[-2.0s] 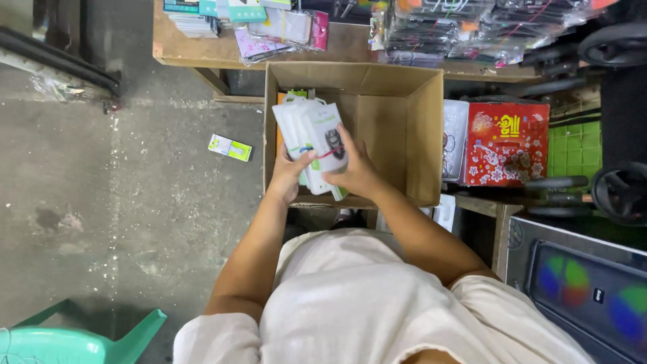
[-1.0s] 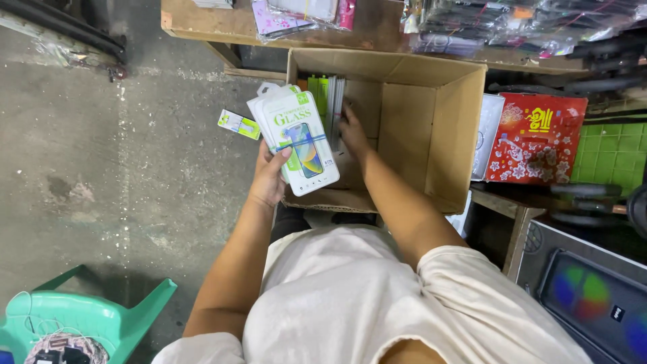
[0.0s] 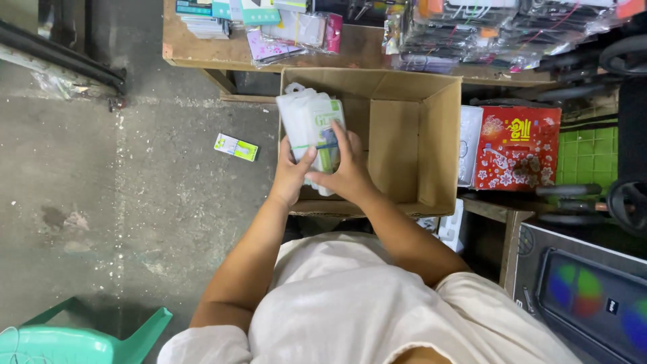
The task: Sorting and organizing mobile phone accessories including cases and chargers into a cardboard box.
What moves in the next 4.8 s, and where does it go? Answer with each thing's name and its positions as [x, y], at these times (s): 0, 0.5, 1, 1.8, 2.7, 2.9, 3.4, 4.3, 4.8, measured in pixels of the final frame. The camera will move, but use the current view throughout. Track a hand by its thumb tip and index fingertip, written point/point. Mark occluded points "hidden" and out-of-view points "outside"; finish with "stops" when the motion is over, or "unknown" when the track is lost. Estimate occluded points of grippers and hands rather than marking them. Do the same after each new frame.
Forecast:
glass screen protector bundle with blue band: [322, 142] [362, 136] [328, 126] [351, 119] [351, 119] [351, 119] [351, 125] [327, 121] [327, 121]
glass screen protector bundle with green band: [295, 131] [323, 146] [298, 145] [326, 142] [364, 123] [340, 120] [317, 117] stops
white and green screen protector bundle: hidden hidden hidden [301, 146] [293, 150] [294, 149] [300, 149] [318, 142] [345, 119]
left hand: [314, 149]/[300, 131] [305, 156]/[294, 138] [292, 164]/[278, 146] [323, 160]/[304, 140] [292, 167]/[276, 149] [294, 166]/[280, 147] [300, 165]/[289, 145] [317, 161]/[304, 138] [347, 152]/[339, 135]
right hand: [310, 176]/[335, 123] [354, 149]/[361, 122] [325, 140]/[336, 120] [324, 143]/[328, 125] [364, 127]/[354, 128] [337, 125]/[341, 115] [355, 131]/[369, 120] [349, 121]/[340, 130] [335, 128]/[347, 111]

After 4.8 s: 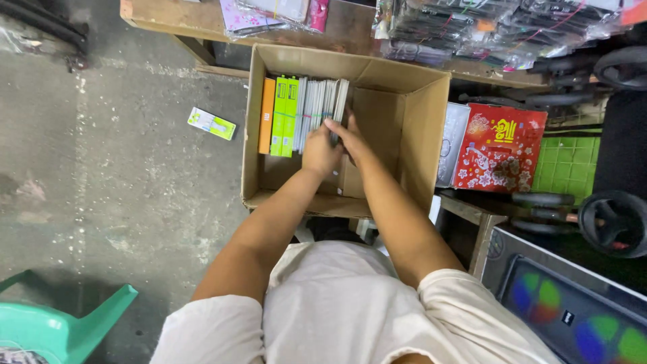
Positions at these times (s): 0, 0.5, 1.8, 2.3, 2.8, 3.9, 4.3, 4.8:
left hand: [338, 146]/[332, 127] [317, 162]/[297, 114] [315, 147]/[293, 121] [318, 136]/[290, 112] [313, 147]/[297, 122] [319, 166]/[317, 132] [310, 150]/[315, 129] [312, 154]/[288, 119]
right hand: [328, 120]/[342, 102] [318, 123]/[334, 99] [317, 132]/[338, 111] [320, 134]/[329, 119] [324, 130]/[328, 123] [345, 135]/[344, 125] [354, 129]/[350, 123] [334, 130]/[335, 121]

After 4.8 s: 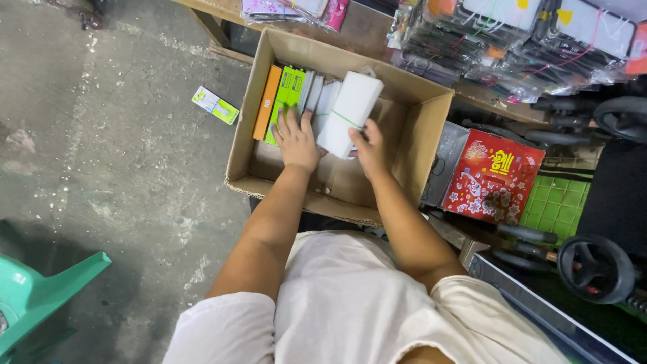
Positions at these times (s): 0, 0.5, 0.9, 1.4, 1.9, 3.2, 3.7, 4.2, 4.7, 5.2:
white and green screen protector bundle: [350, 115] [332, 104] stops
left hand: [324, 149]/[307, 110] [319, 149]/[317, 102] [317, 146]/[335, 111] [326, 143]/[319, 107] [325, 138]/[307, 99] [299, 134]/[310, 102] [307, 144]/[313, 102] [282, 43]/outside outside outside
right hand: [350, 128]/[352, 120] [319, 120]/[328, 110] [351, 129]/[360, 122] [335, 124]/[347, 108] [324, 133]/[338, 108] [322, 151]/[351, 108] [323, 141]/[354, 95] [321, 21]/outside outside outside

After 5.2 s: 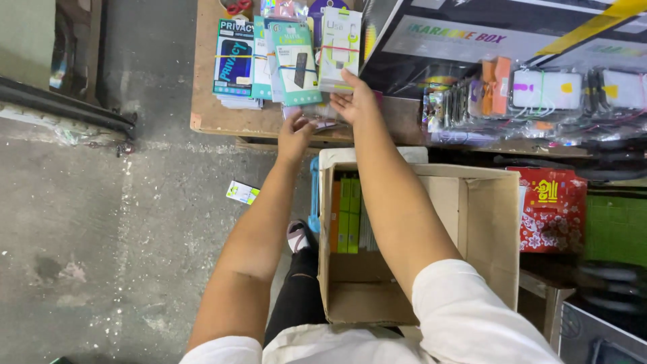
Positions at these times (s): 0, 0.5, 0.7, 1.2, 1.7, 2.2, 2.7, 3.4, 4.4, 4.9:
lime green and white USB charger box bundle: [340, 50] [375, 159] [431, 205] [416, 263] [380, 277] [363, 252] [367, 254] [359, 277] stops
teal matte ceramic screen protector bundle: [296, 64] [296, 64] [296, 64] hidden hidden hidden hidden hidden [303, 73] [310, 69]
blue ceramic screen protector bundle: [264, 59] [264, 59] hidden hidden hidden hidden hidden hidden [279, 69] [290, 54]
left hand: [313, 122]/[301, 110] [367, 149]/[354, 113] [429, 205]/[395, 152] [417, 255]/[375, 234] [369, 284]/[359, 270] [367, 284]/[349, 261] [370, 279]/[357, 268] [357, 236]/[355, 213] [283, 104]/[285, 106] [280, 113]/[265, 89]
right hand: [345, 70]/[337, 80] [406, 162]/[376, 157] [442, 184]/[405, 171] [421, 291]/[423, 240] [385, 279]/[375, 252] [380, 254]/[379, 236] [387, 260]/[386, 237] [373, 224]/[367, 221] [306, 92]/[327, 79] [308, 81]/[310, 76]

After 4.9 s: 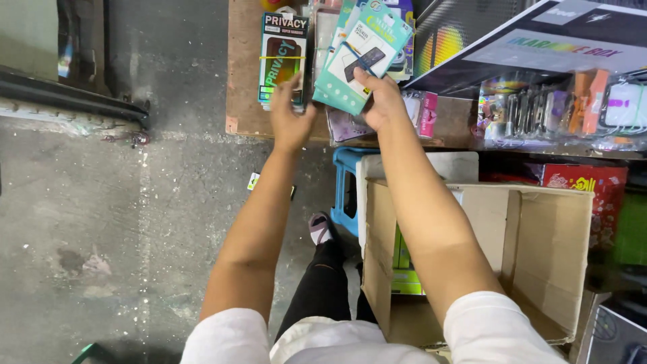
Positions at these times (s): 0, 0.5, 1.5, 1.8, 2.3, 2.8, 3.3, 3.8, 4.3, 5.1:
teal matte ceramic screen protector bundle: [364, 59] [390, 102] [469, 259] [489, 266] [483, 229] [442, 197] [462, 207] stops
blue ceramic screen protector bundle: [342, 40] [363, 86] [445, 259] [473, 272] [443, 277] [436, 284] [443, 281] [474, 267] [462, 204] [453, 201]
black privacy screen protector bundle: [283, 58] [267, 57] [443, 277] [464, 287] [425, 296] [415, 302] [424, 301] [468, 296] [440, 289] [433, 287]
left hand: [320, 104]/[302, 77] [289, 96]/[232, 51] [461, 282]/[437, 250] [478, 289]/[447, 259] [438, 291]/[417, 267] [430, 297]/[411, 278] [443, 296]/[415, 268] [468, 304]/[436, 269] [427, 288]/[410, 271] [421, 287]/[403, 269]
right hand: [357, 70]/[356, 62] [383, 124]/[387, 105] [481, 279]/[499, 230] [468, 318]/[506, 260] [480, 249]/[471, 223] [434, 216]/[442, 189] [461, 249]/[466, 216] [465, 287]/[473, 233] [457, 216]/[467, 193] [445, 214]/[452, 189]

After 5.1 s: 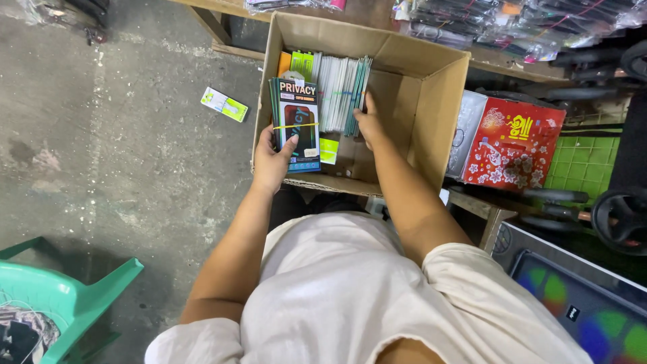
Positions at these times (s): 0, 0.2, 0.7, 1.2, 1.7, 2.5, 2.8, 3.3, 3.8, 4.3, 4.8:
blue ceramic screen protector bundle: [362, 96] [363, 95] [367, 96] [372, 86] [372, 86] [372, 86] [372, 86] hidden hidden hidden hidden
black privacy screen protector bundle: [297, 125] [297, 125] [298, 124] [296, 123] [336, 109] [280, 29] [293, 28] [301, 12] [308, 10] [296, 27] [373, 95]
white privacy screen protector bundle: hidden hidden hidden hidden hidden outside outside outside outside outside [324, 101]
left hand: [296, 138]/[284, 124] [296, 135]/[284, 121] [297, 135]/[285, 123] [293, 135]/[283, 122] [326, 130]/[314, 105] outside outside outside outside [170, 31]/[183, 8] [320, 134]/[313, 79]
right hand: [354, 110]/[367, 91] [355, 109]/[366, 89] [350, 117]/[372, 90] [358, 108]/[387, 88] [338, 107]/[326, 103] [292, 31]/[295, 20] [302, 30]/[309, 13] [308, 16]/[316, 2] [314, 19]/[325, 4] [310, 30]/[316, 7] [381, 105]/[373, 82]

